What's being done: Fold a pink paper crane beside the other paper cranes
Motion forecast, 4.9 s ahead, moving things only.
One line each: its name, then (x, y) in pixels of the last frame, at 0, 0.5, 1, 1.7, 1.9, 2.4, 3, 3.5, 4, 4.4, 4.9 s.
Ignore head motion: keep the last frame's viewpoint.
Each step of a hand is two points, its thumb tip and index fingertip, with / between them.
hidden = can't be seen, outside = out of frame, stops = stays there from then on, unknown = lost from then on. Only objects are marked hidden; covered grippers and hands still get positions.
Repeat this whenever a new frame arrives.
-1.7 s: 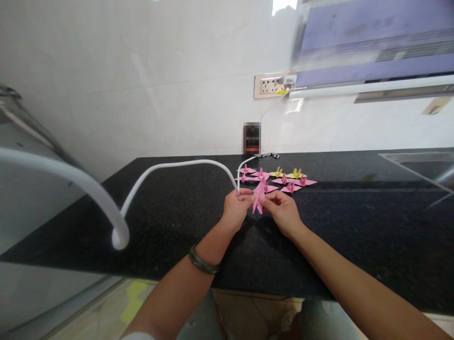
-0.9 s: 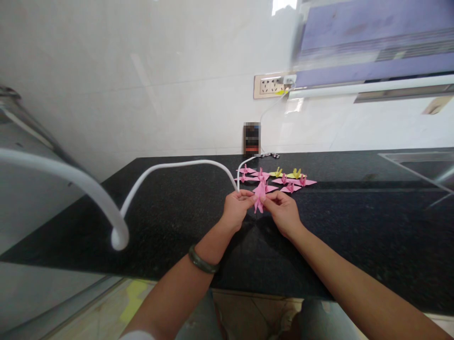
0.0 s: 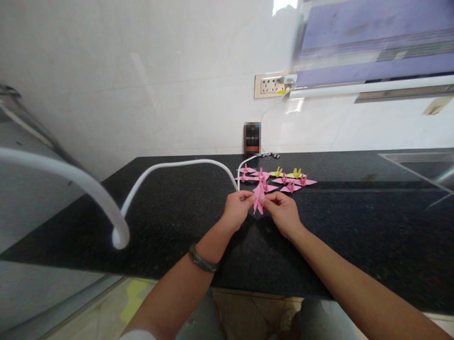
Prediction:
left hand: (258, 198)/(257, 197) (259, 200)/(256, 199) (259, 201)/(256, 200) (261, 201)/(263, 204) (259, 199)/(257, 200) (262, 203)/(262, 201) (264, 205)/(265, 207) (262, 207)/(262, 206) (262, 204)/(262, 207) (262, 203)/(261, 204) (261, 198)/(263, 201)
right hand: (264, 199)/(263, 201) (262, 202)/(261, 205) (263, 200)/(262, 206) (263, 203)/(266, 209) (258, 207)/(263, 214) (259, 207)/(264, 217) (265, 200)/(265, 201) (267, 207)/(263, 208) (267, 206)/(262, 206) (262, 203)/(263, 204) (263, 199)/(264, 202)

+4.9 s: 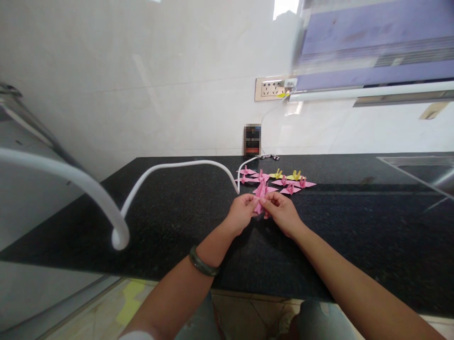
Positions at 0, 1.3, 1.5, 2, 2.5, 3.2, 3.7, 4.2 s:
left hand: (261, 200)/(263, 203) (264, 207)/(268, 213) (263, 201)/(263, 203) (262, 205)/(259, 201) (257, 198)/(262, 199) (263, 204)/(263, 203) (264, 206)/(266, 209) (265, 207)/(267, 213)

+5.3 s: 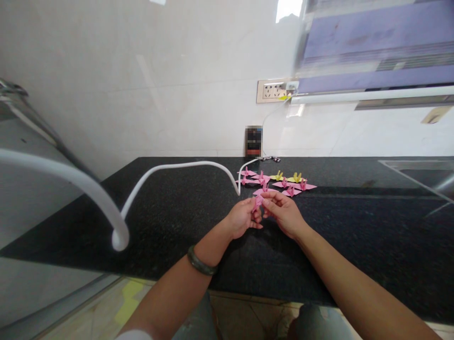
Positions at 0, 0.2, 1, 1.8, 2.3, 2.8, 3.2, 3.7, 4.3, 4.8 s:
left hand: (257, 198)/(259, 208) (258, 199)/(262, 208) (262, 209)/(262, 205) (257, 206)/(260, 206) (259, 207)/(260, 208) (259, 206)/(253, 195) (261, 207)/(254, 198) (261, 204)/(260, 208) (255, 198)/(255, 204) (256, 198)/(259, 203)
right hand: (265, 203)/(263, 197) (266, 203)/(263, 197) (266, 204)/(264, 204) (264, 206)/(259, 193) (264, 204)/(261, 206) (262, 205)/(261, 203) (262, 206)/(261, 205) (261, 205)/(258, 203) (257, 209)/(259, 215) (264, 202)/(261, 203)

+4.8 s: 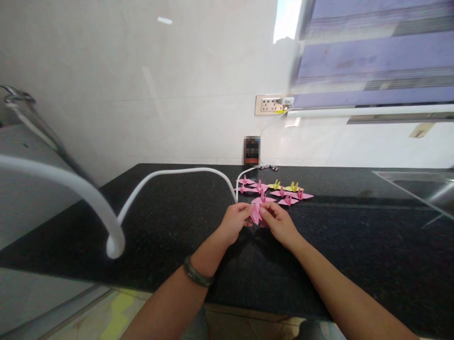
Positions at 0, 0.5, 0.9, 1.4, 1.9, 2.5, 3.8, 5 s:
left hand: (254, 206)/(257, 211) (253, 206)/(255, 208) (256, 213)/(256, 210) (256, 219)/(257, 213) (259, 214)/(257, 215) (259, 214)/(257, 216) (261, 215)/(258, 211) (259, 219)/(259, 218)

